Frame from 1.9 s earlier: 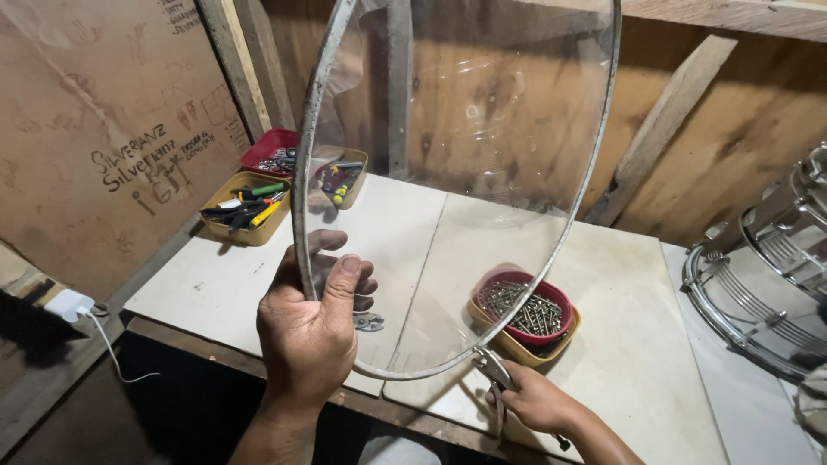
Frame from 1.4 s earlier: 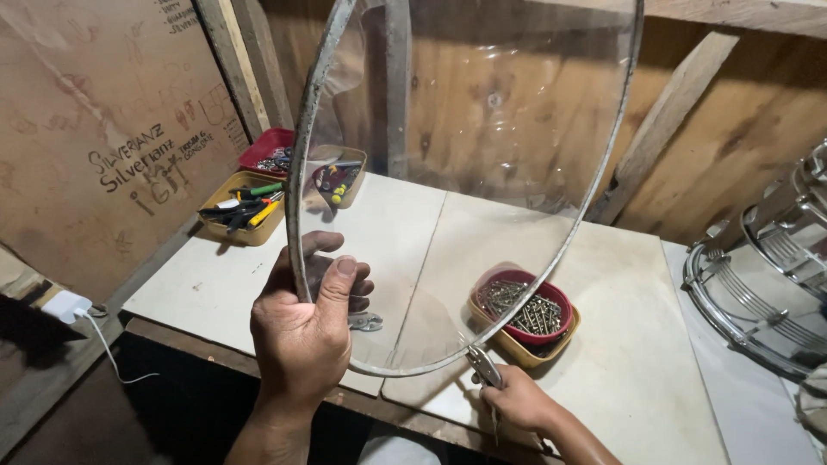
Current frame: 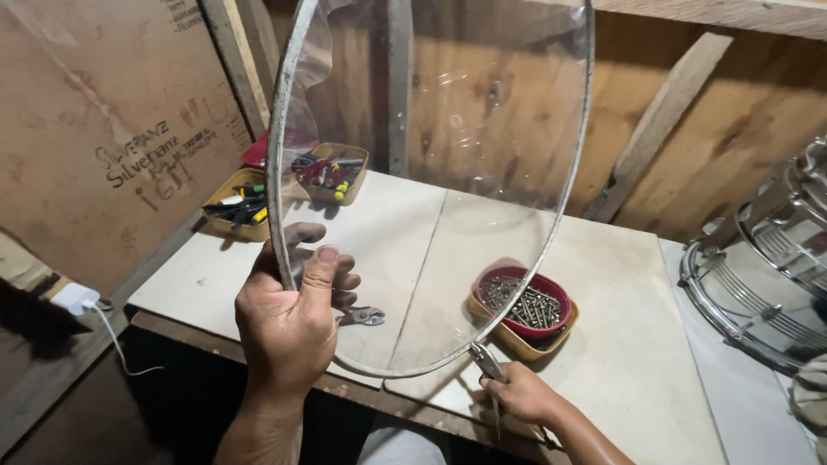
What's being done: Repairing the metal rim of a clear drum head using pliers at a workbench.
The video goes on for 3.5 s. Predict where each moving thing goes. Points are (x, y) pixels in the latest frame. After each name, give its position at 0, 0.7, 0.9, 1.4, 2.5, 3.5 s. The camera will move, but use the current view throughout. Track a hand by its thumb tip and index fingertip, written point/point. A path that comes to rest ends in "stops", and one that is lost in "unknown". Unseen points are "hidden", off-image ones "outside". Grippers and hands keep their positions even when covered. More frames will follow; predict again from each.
silver locking pliers: (491, 369) (485, 374) (485, 375) (475, 379) (490, 384) (481, 375)
left hand: (326, 247)/(322, 234) (320, 241)/(317, 230) (322, 240)/(319, 228) (327, 248)/(321, 233) (319, 219)/(318, 199) (342, 200)/(339, 187)
right hand: (482, 381)/(497, 393) (475, 384)/(485, 399) (474, 384)/(490, 396) (465, 399)/(475, 404) (477, 390)/(491, 403) (477, 392)/(480, 397)

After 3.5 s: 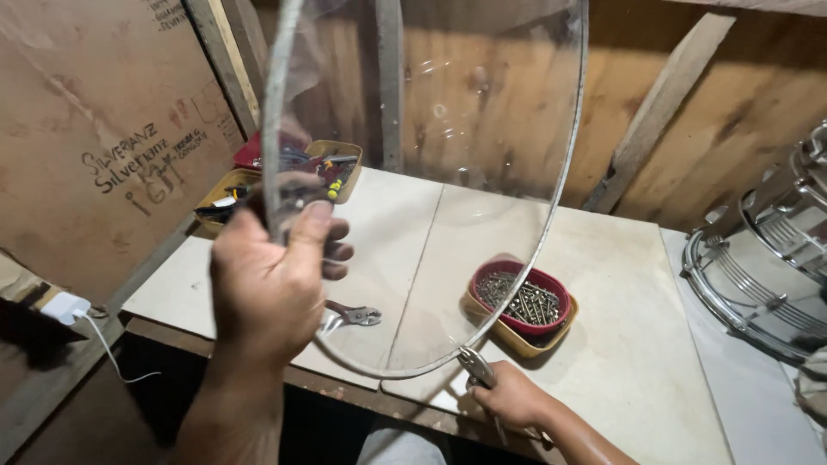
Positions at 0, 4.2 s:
left hand: (322, 204)/(319, 190) (273, 332)/(253, 290)

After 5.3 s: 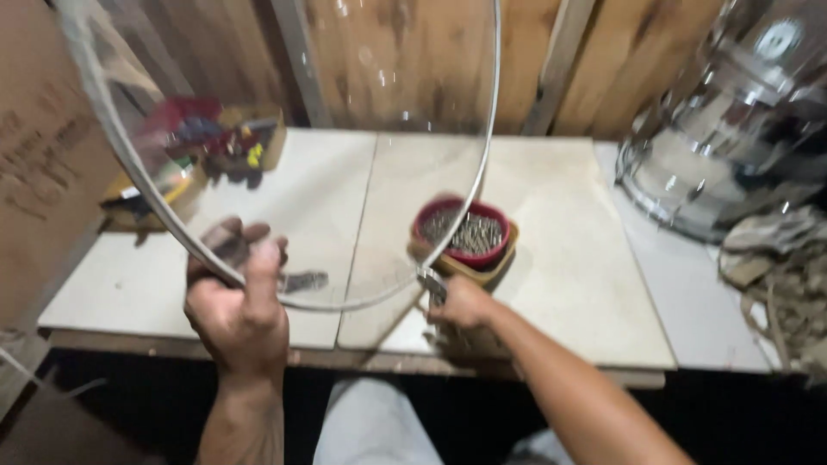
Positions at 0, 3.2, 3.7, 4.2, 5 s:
clear drum head with metal rim: (300, 97) (309, 207) (287, 157) (289, 135) (288, 122)
right hand: (429, 314)/(443, 311) (421, 323)/(434, 319) (418, 320)/(430, 315) (418, 318)/(430, 313) (419, 314)/(428, 325)

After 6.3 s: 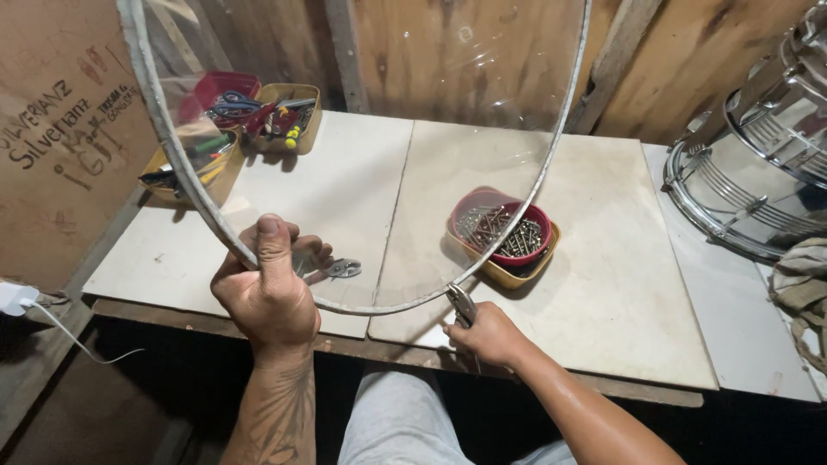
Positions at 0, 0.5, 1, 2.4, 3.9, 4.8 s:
clear drum head with metal rim: (359, 106) (392, 88) (377, 95) (441, 67) (423, 80) (378, 95)
left hand: (266, 216)/(294, 233) (279, 205)/(304, 226) (255, 203)/(282, 226) (290, 203)/(312, 218) (334, 241)/(340, 250) (294, 242)/(308, 254)
right hand: (447, 330)/(460, 336) (455, 328)/(467, 344) (462, 325)/(471, 344) (465, 321)/(482, 330) (454, 324)/(475, 331) (456, 328)/(468, 346)

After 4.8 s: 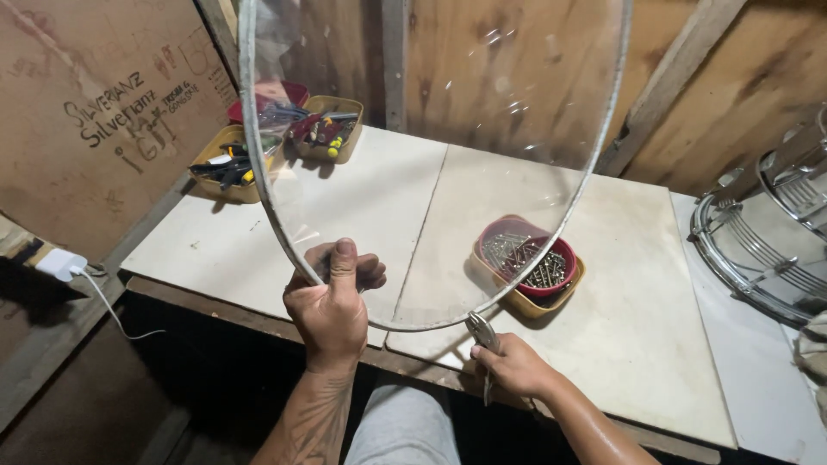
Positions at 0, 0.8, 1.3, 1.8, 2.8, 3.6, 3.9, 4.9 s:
clear drum head with metal rim: (433, 116) (460, 110) (464, 111) (466, 107) (463, 103) (462, 101) (465, 103) (448, 106)
silver locking pliers: (487, 340) (491, 331) (486, 332) (504, 328) (489, 329) (501, 330) stops
left hand: (345, 241)/(355, 255) (367, 238)/(372, 252) (370, 248)/(373, 264) (363, 243)/(369, 255) (362, 238)/(368, 259) (347, 235)/(356, 254) (342, 236)/(348, 249) (336, 226)/(351, 256)
right hand: (474, 348)/(484, 368) (477, 340)/(498, 352) (474, 353)/(488, 358) (490, 341)/(504, 358) (476, 347)/(482, 351) (488, 341)/(501, 356) (483, 349)/(496, 362) (488, 346)/(497, 352)

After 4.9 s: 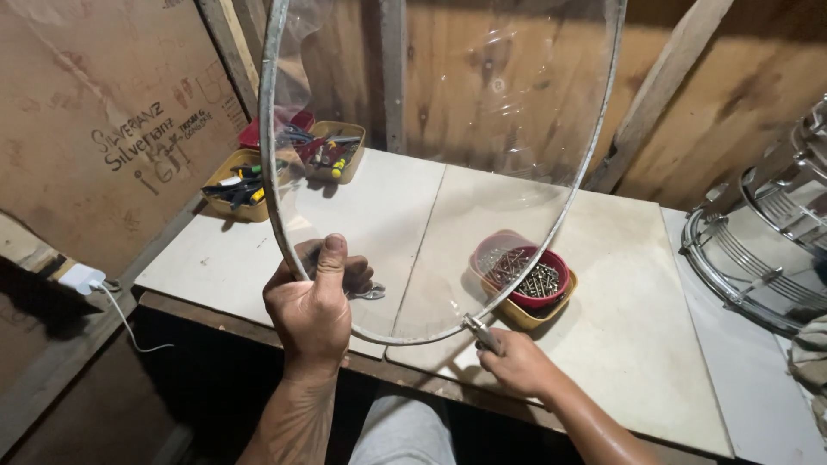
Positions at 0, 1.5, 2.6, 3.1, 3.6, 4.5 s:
clear drum head with metal rim: (439, 129) (451, 123) (453, 130) (455, 124) (474, 132) (496, 123)
silver locking pliers: (490, 341) (478, 339) (474, 347) (478, 343) (502, 340) (507, 341)
left hand: (338, 234)/(350, 260) (348, 214)/(353, 238) (346, 226)/(354, 243) (346, 222)/(357, 251) (375, 229)/(382, 246) (384, 222)/(389, 238)
right hand: (483, 353)/(491, 359) (468, 349)/(482, 362) (457, 362)/(472, 372) (460, 359)/(484, 366) (480, 357)/(502, 366) (510, 340)/(507, 345)

